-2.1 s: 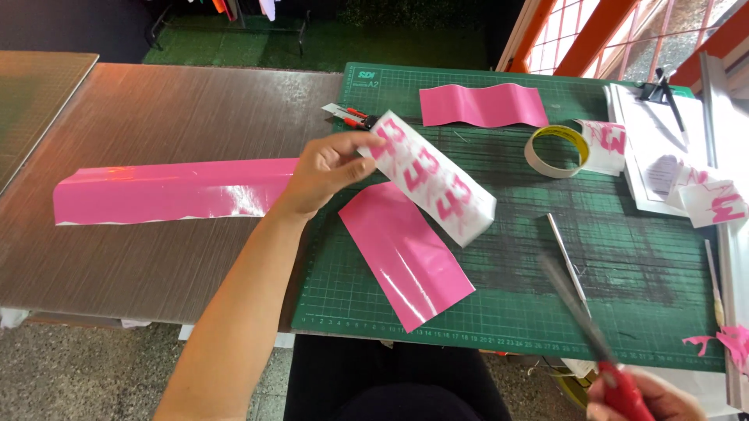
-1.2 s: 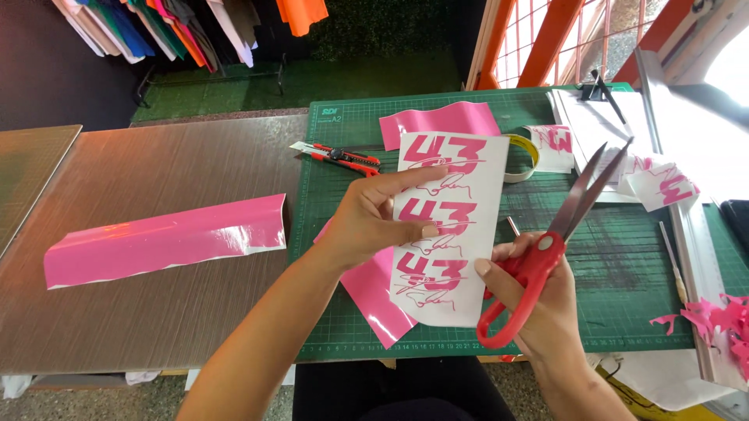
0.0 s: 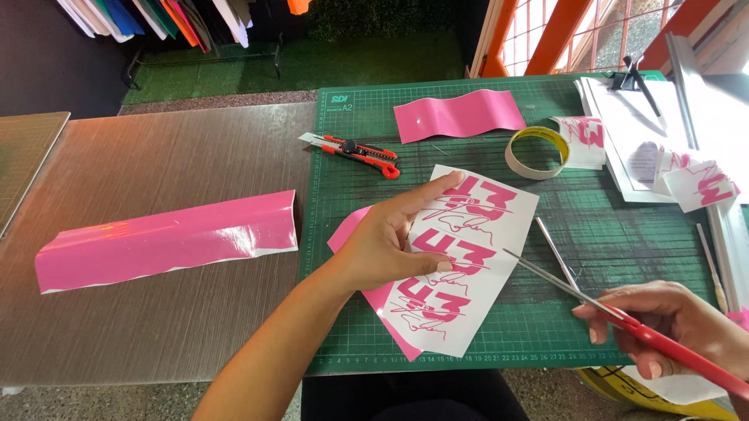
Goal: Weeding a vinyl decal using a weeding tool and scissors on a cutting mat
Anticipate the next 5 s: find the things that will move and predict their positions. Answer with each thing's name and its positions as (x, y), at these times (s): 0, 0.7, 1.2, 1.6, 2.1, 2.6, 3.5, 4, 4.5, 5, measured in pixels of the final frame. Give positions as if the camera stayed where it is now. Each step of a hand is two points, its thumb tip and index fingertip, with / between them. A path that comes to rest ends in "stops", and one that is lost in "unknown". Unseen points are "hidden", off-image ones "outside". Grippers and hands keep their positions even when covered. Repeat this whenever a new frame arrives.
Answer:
red-handled scissors: (618, 316) (603, 310) (601, 311) (597, 310) (592, 309) (586, 305) (571, 238) (668, 95) (607, 184) (577, 205)
white decal sheet with pink 43s: (459, 260) (467, 276) (465, 280) (464, 280) (461, 284) (458, 289) (425, 343) (426, 320) (447, 291) (464, 264)
small white decal piece with pink 43: hidden hidden hidden hidden hidden hidden (511, 291) (609, 115) (597, 142) (597, 142)
left hand: (449, 266)/(458, 182) (455, 278)/(466, 196) (454, 280)/(466, 198) (454, 279)/(466, 197) (459, 285)/(470, 197) (463, 289)/(470, 197) (460, 329)/(503, 247) (452, 297)/(472, 192) (453, 260)/(449, 171) (450, 271)/(468, 214)
right hand: (636, 365)/(579, 319) (606, 349)/(570, 319) (611, 354)/(569, 328) (595, 335)/(571, 330) (594, 335)/(566, 327) (586, 332)/(559, 320) (530, 286)/(562, 269) (622, 115)/(646, 106) (569, 224)/(577, 214) (528, 243)/(551, 233)

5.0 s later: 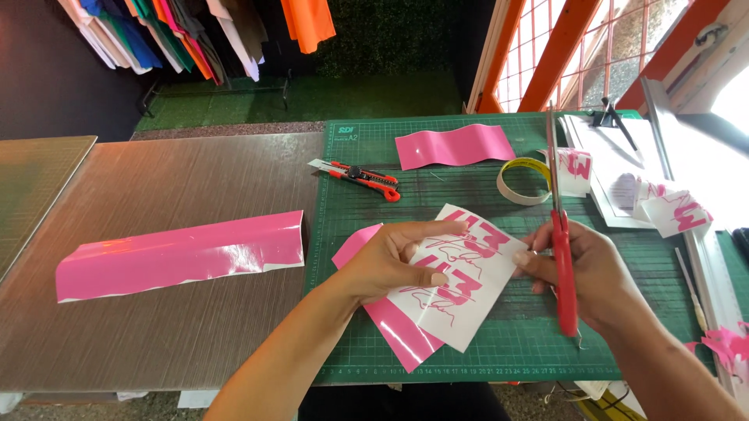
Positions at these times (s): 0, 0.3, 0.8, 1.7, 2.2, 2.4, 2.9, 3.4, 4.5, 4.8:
red-handled scissors: (559, 225) (621, 293) (581, 342) (594, 345) (569, 343) (566, 341) (563, 342) (561, 343) (552, 342) (552, 344)
white decal sheet with pink 43s: (458, 277) (451, 265) (460, 278) (457, 277) (461, 285) (460, 285) (459, 285) (457, 281) (465, 296) (467, 299)
left hand: (444, 280)/(460, 230) (435, 273)/(451, 214) (440, 283)/(458, 221) (438, 282)/(457, 223) (441, 289)/(461, 229) (441, 287)/(462, 229) (439, 290)/(462, 231) (440, 288)/(462, 225) (453, 310)/(479, 244) (456, 313)/(483, 245)
right hand: (517, 259)/(537, 251) (633, 331)/(574, 291) (597, 390)/(547, 338) (626, 396)/(554, 354) (600, 389)/(527, 351) (588, 391)/(526, 348) (578, 382)/(527, 355) (562, 379)/(526, 354) (546, 363)/(519, 358) (546, 368)/(519, 362)

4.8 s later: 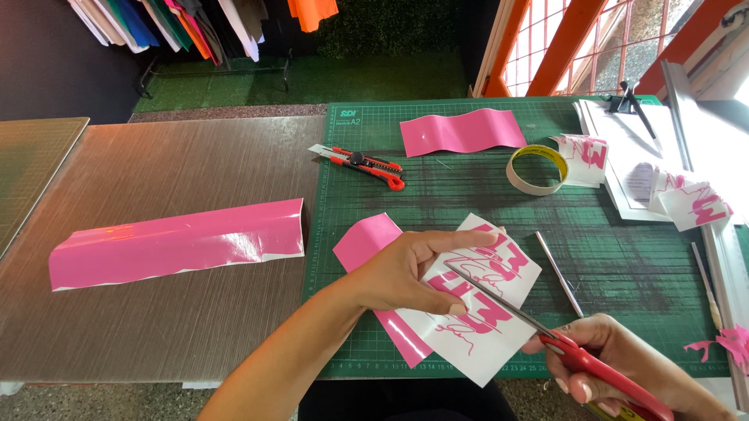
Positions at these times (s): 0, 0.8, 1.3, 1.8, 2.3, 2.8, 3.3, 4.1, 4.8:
red-handled scissors: (558, 343) (558, 344) (539, 245) (528, 277) (541, 236) (508, 228) (674, 122) (586, 265) (534, 163)
white decal sheet with pink 43s: (473, 299) (469, 295) (470, 291) (476, 295) (478, 237) (458, 240) (627, 147) (592, 165) (592, 165)
flat pink vinyl rectangle: (392, 292) (392, 292) (392, 292) (392, 292) (392, 292) (392, 292) (392, 292) (392, 292) (418, 332)
left hand: (461, 314)/(491, 242) (460, 320)/(490, 241) (458, 306)/(486, 229) (451, 295)/(456, 187) (448, 240)/(432, 206) (447, 246)/(413, 189) (398, 203)/(363, 161) (401, 284)/(386, 262) (378, 383)/(407, 379)
right hand: (552, 368)/(523, 360) (551, 362)/(527, 368) (505, 274)/(514, 258) (494, 317)/(501, 309) (499, 258)/(517, 230) (474, 249)/(490, 227) (643, 137)/(663, 130) (624, 303)/(603, 262) (562, 176)/(534, 169)

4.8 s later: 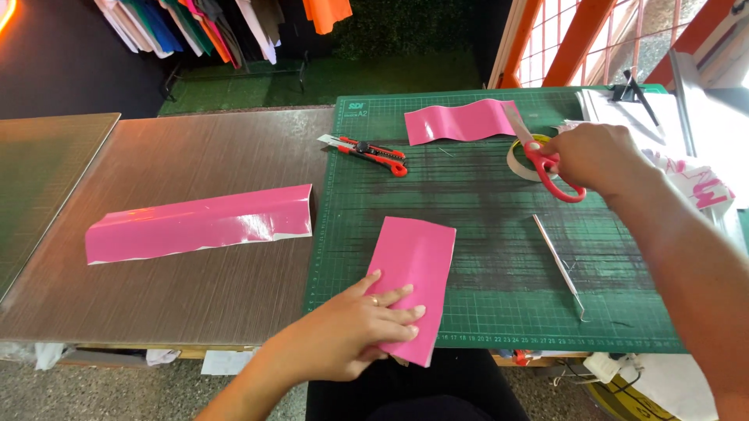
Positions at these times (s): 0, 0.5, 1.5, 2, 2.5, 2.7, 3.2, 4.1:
metal weeding hook tool: (559, 265) (559, 265) (559, 265) (566, 250) (471, 302) (465, 307) (468, 314) (461, 295)
orange and black utility knife: (363, 149) (361, 151) (418, 146) stops
left hand: (377, 348)/(404, 345) (399, 353)/(404, 315) (365, 354)/(403, 315) (420, 319)/(418, 278) (423, 314)/(419, 275) stops
right hand: (562, 162)/(536, 156) (372, 173)/(384, 152) (525, 244)/(572, 248) (558, 247)/(556, 256) (449, 292)/(462, 302) (445, 294)/(461, 309) (447, 301)/(460, 314) (442, 284)/(447, 291)

